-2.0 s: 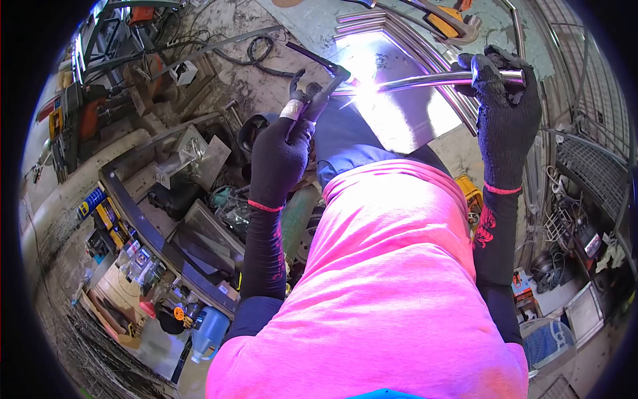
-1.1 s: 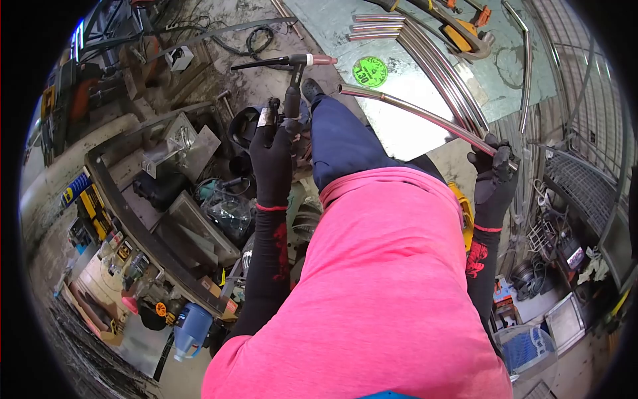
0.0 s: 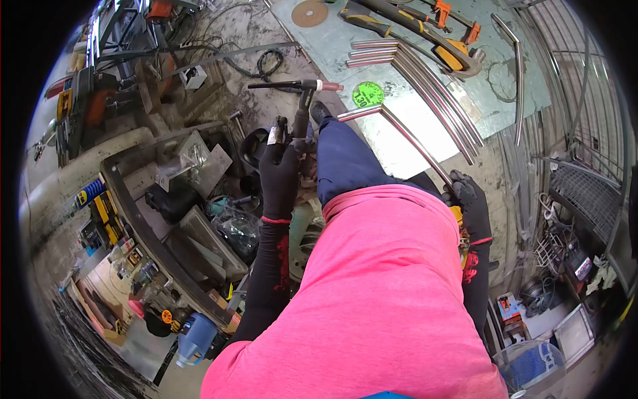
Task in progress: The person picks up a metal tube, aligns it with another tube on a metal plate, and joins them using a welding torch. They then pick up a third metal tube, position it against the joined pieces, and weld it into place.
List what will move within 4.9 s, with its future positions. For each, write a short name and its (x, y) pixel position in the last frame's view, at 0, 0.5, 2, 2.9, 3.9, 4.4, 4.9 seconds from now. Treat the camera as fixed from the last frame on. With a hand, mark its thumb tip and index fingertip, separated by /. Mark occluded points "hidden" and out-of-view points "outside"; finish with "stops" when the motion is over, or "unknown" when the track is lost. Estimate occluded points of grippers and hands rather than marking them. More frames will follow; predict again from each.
TIG welding torch: (302, 114) (326, 119) (276, 118) (283, 93) (266, 111) (263, 118) (279, 116)
bent steel tube: (409, 135) (401, 128) (399, 116) (412, 138) (438, 136) (428, 127) (375, 114)
left hand: (296, 142)/(288, 125) (315, 147)/(312, 134) (281, 141)/(290, 137) (298, 120)/(296, 114) (276, 134)/(261, 123) (273, 139)/(265, 132) (275, 146)/(269, 129)
right hand: (461, 183)/(453, 175) (438, 171)/(434, 174) (406, 142)/(406, 127) (414, 161)/(413, 148) (437, 164)/(442, 141) (428, 159)/(431, 137) (386, 126)/(392, 114)

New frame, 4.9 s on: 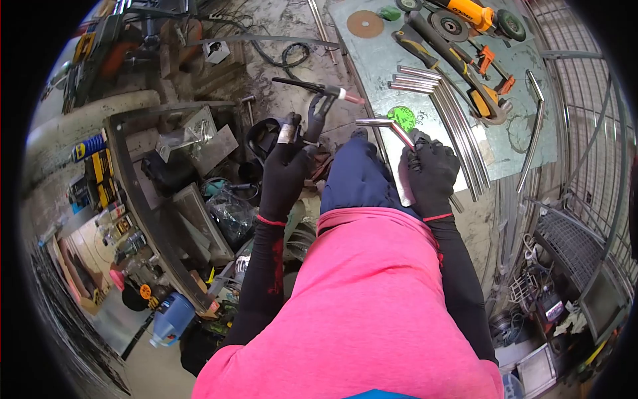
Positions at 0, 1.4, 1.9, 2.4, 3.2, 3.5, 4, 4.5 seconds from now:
TIG welding torch: (318, 119) (335, 102) (337, 115) (360, 125) (374, 139) stops
bent steel tube: (405, 139) (393, 124) (400, 145) (422, 151) (420, 148) stops
left hand: (308, 148)/(303, 129) (321, 122)/(318, 125) (314, 137)/(314, 137) (341, 151)/(338, 151) (368, 160)/(358, 168) (365, 159)/(357, 166) (365, 158)/(357, 160) (366, 157)/(358, 160)
right hand: (412, 152)/(420, 142) (395, 130)/(405, 120) (405, 151)/(414, 140) (428, 160)/(434, 148) (429, 139)/(437, 125) (428, 143)/(438, 127) (432, 140)/(437, 124) (429, 138)/(436, 121)

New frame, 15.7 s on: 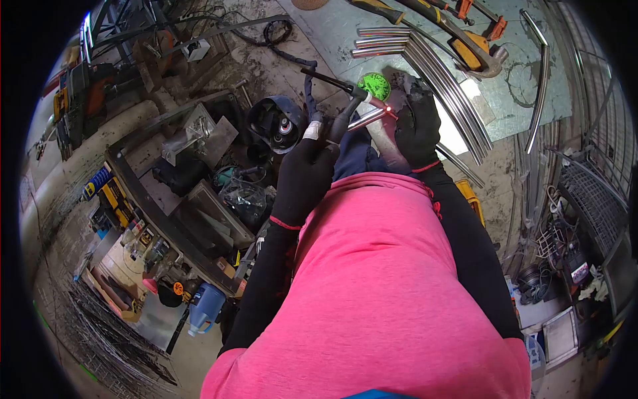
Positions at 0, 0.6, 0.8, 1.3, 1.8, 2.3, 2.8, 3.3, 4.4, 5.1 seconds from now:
TIG welding torch: (343, 119) (343, 119) (344, 119) (343, 119) (344, 121) (345, 122) (347, 122) (261, 125) (296, 113) (338, 120)
bent steel tube: (394, 117) (394, 117) (396, 118) (395, 117) (396, 118) (395, 118) (396, 118) (409, 123) (418, 126) (421, 134)
left hand: (333, 151)/(328, 144) (333, 149)/(327, 136) (332, 148)/(329, 135) (334, 149)/(327, 147) (333, 151)/(326, 144) (334, 154)/(327, 148) (337, 154)/(328, 142) (271, 147)/(267, 138) (293, 149)/(287, 132) (326, 150)/(320, 126)
right hand: (403, 108)/(405, 86) (399, 105)/(409, 83) (399, 100)/(404, 80) (400, 106)/(408, 84) (397, 102)/(405, 79) (403, 106)/(409, 82) (403, 104)/(408, 81) (471, 138)/(465, 132) (467, 179)/(480, 164) (480, 195)/(488, 182)

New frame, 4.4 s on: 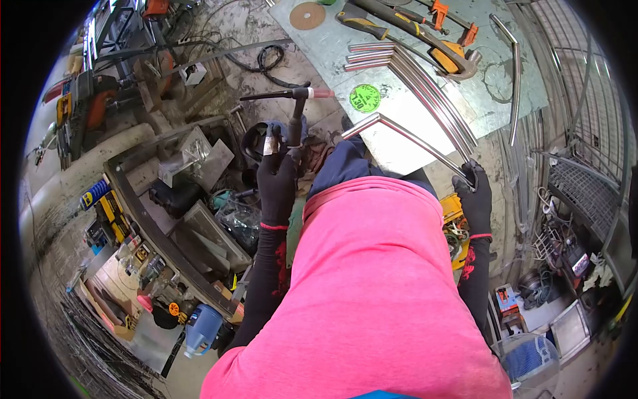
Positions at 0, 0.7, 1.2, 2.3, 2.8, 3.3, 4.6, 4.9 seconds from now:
TIG welding torch: (296, 122) (334, 127) stops
left hand: (293, 154)/(287, 141) (324, 154)/(318, 135) (322, 150)/(321, 154) (326, 150)/(324, 144) (324, 152)/(322, 147) (324, 152)/(314, 135) (327, 151)/(323, 144) (328, 152)/(323, 144)
right hand: (458, 177)/(468, 163) (472, 185)/(477, 172) stops

